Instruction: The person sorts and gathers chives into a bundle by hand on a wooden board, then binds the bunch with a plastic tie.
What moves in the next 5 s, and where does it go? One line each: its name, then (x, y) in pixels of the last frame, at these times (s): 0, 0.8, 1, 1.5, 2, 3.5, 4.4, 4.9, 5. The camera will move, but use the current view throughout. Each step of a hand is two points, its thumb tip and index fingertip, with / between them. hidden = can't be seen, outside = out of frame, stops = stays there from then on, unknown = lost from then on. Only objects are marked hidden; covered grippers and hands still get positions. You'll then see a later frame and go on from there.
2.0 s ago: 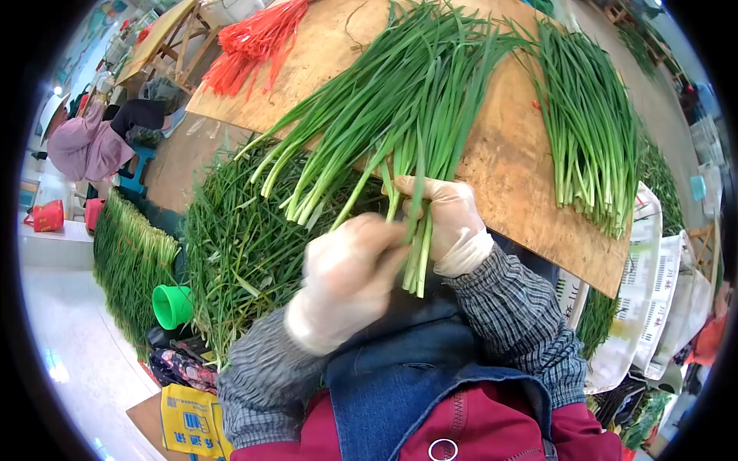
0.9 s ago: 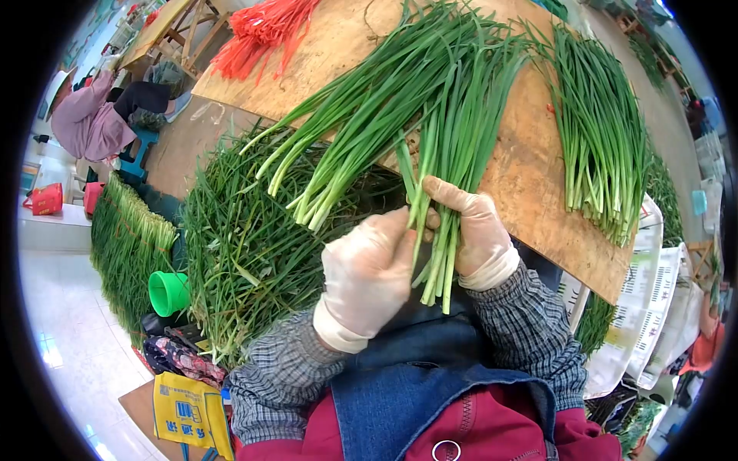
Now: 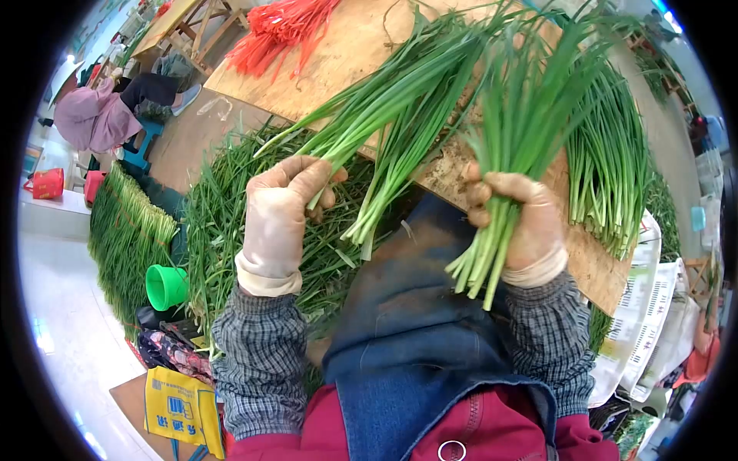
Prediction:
handful of green chives: (519, 144) (486, 166) (511, 160) (486, 166) (475, 154) (482, 160) (483, 158) (468, 150) (471, 152)
loose green chives: (386, 104) (414, 126) (414, 125) (392, 119) (397, 104) (362, 114) stops
left hand: (324, 163)/(336, 167) (379, 238)/(366, 211) (371, 208)/(361, 192) (340, 198)/(352, 193) (382, 214)/(373, 190) (302, 271)/(298, 270) (338, 232)/(329, 220) (416, 243)/(430, 197) (419, 256)/(441, 211)
right hand: (498, 177)/(481, 160) (471, 195)/(455, 193) (512, 183)/(503, 189) (469, 194)/(449, 189) (441, 187)/(418, 174) (467, 192)/(455, 191) (468, 192)/(459, 189) (462, 180)/(444, 175) (457, 191)/(438, 183)

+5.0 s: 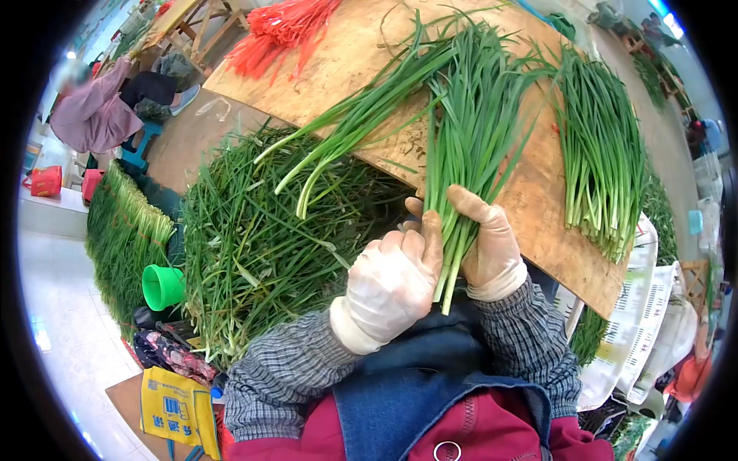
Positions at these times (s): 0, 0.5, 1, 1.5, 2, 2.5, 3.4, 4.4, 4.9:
handful of green chives: (467, 156) (468, 160) (465, 159) (453, 159) (452, 165) (459, 167) (467, 161) (469, 147) (383, 92)
loose green chives: (363, 115) (363, 115) (363, 126) (385, 144) (385, 144) (385, 144) (400, 150) hidden hidden
left hand: (415, 259)/(436, 214) (291, 247)/(299, 225) (328, 217)/(335, 206) (402, 266)/(417, 234) (398, 223)/(409, 233) (314, 305)/(314, 306) (377, 240)/(386, 217) (478, 339)/(486, 322) (440, 341)/(449, 322)
right hand: (453, 195)/(434, 187) (459, 200)/(437, 187) (452, 200)/(436, 192) (431, 197)/(419, 192) (434, 208)/(418, 204) (439, 206)/(426, 197) (448, 208)/(435, 202) (490, 260)/(494, 225) (452, 313)/(450, 163)

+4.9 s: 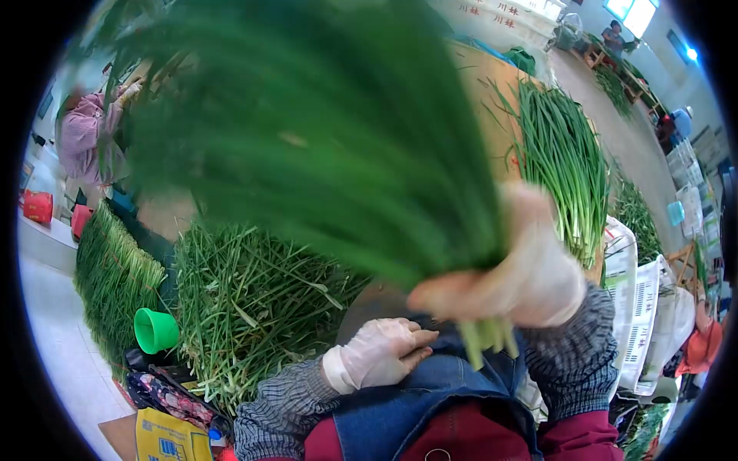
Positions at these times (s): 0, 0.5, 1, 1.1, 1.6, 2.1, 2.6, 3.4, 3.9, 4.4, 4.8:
handful of green chives: (369, 161) (404, 216) (421, 208) (431, 210) (441, 219) (457, 217) (405, 181) (394, 224) (533, 91) (585, 115) (616, 175)
left hand: (428, 354)/(434, 337) (424, 349)/(430, 335) (362, 295)/(362, 261) (357, 283)/(355, 256) (434, 259)/(434, 235) (210, 227)/(197, 202) (420, 243)/(407, 222) (401, 288)/(394, 258) (532, 136)/(518, 80) (596, 133)/(585, 115) (632, 173)/(614, 175)
right hand: (421, 289)/(411, 200) (431, 316)/(421, 280) (450, 280)/(422, 263) (464, 276)/(430, 264) (480, 283)/(437, 272) (490, 285)/(451, 269) (373, 293)/(376, 272) (394, 237)/(387, 233) (543, 67)/(542, 53) (595, 75)/(589, 62) (617, 133)/(613, 131)

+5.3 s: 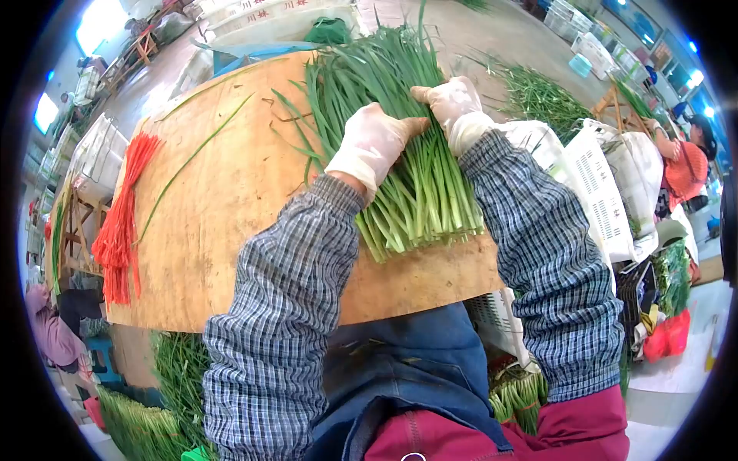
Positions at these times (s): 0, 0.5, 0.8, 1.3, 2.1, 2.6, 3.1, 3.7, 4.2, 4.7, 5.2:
large bundle of green chives: (386, 150) (386, 150) (386, 150) (386, 150) (386, 150) (386, 150) (386, 150) (386, 150) (405, 149) (405, 153) (393, 162)
red plastic tie: hidden (307, 178) (307, 178) (313, 172) (310, 166) (308, 162) (502, 158) (507, 150) (510, 171) (515, 155) (496, 163)
left hand: (431, 120)/(405, 121) (341, 202)/(339, 199) (371, 201)/(362, 171) (313, 176)/(306, 165) (324, 163)/(326, 163) (326, 160)/(325, 163) (328, 162)/(327, 165) (333, 165)/(334, 167) (342, 176)/(344, 180) (336, 191)/(338, 193) (306, 198)/(309, 200)
right hand: (413, 92)/(430, 92) (367, 110)/(426, 66) (355, 145)/(401, 76) (357, 160)/(387, 91) (365, 137)/(401, 79) (422, 75)/(447, 59) (513, 164)/(507, 175) (488, 152)/(484, 149) (506, 175)/(503, 179) (505, 162)/(500, 163) (490, 164)/(485, 169)

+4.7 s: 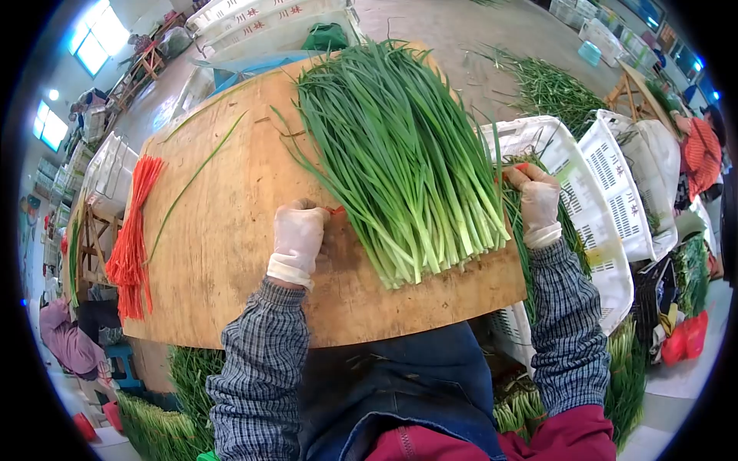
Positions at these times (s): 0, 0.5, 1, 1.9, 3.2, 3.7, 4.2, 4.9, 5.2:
large bundle of green chives: (398, 167) (385, 177) (381, 173) (359, 175) (356, 181) (337, 176) (342, 188) (337, 187) (333, 188)
red plastic tie: (507, 171) (489, 183) (468, 161) (349, 172) (308, 193) (293, 196) (297, 202) stops
left hand: (325, 213)/(328, 214) (296, 221)/(300, 223) (304, 204)/(308, 205) (302, 192)/(300, 193) (305, 196)/(311, 201) (297, 202)/(301, 202) (290, 205)/(297, 206) stops
right hand: (507, 170)/(503, 170) (490, 174)/(484, 179) (459, 166)/(458, 159) (351, 178)/(360, 180) (314, 195)/(320, 194) (291, 194)/(295, 191) (294, 201)/(299, 199) stops

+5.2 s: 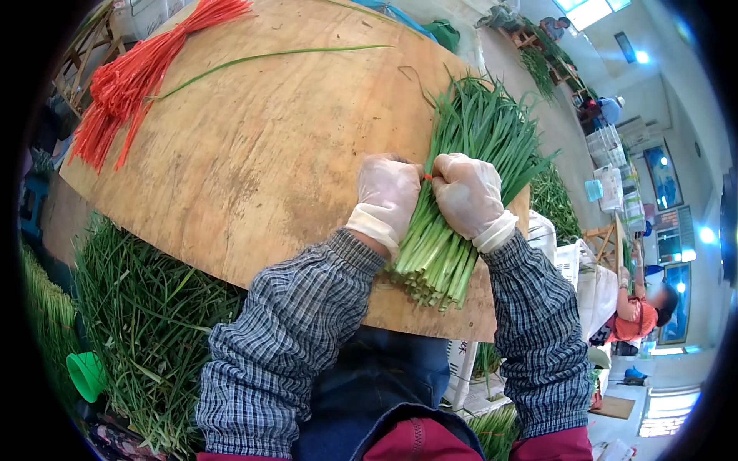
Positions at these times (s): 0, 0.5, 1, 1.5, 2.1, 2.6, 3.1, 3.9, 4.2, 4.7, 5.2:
large bundle of green chives: (464, 189) (462, 188) (462, 190) (460, 189) (463, 187) (461, 192) (469, 192) (476, 176) (472, 175) (485, 165) (639, 169)
red plastic tie: (427, 176) (426, 177) (423, 176) (428, 177) (430, 172) (433, 176) (437, 180) (471, 199) (470, 198) (491, 201) (587, 203)
left hand: (419, 171)/(420, 175) (419, 170)/(419, 177) (411, 163)/(417, 169) (429, 175)/(429, 170) (426, 172)/(417, 174) (433, 168)/(420, 168) (429, 170)/(419, 166) (438, 181)/(426, 174) (441, 174)/(434, 182) (464, 176)/(458, 176) (570, 168)/(564, 155)
right hand: (440, 179)/(443, 178) (437, 179)/(441, 178) (434, 179)/(440, 177) (434, 177)/(437, 176) (436, 178)/(440, 175) (445, 172)/(438, 146) (443, 186)/(453, 163) (518, 184)/(536, 153) (522, 196)/(507, 201) (523, 130)/(508, 127) (711, 183)/(706, 146)

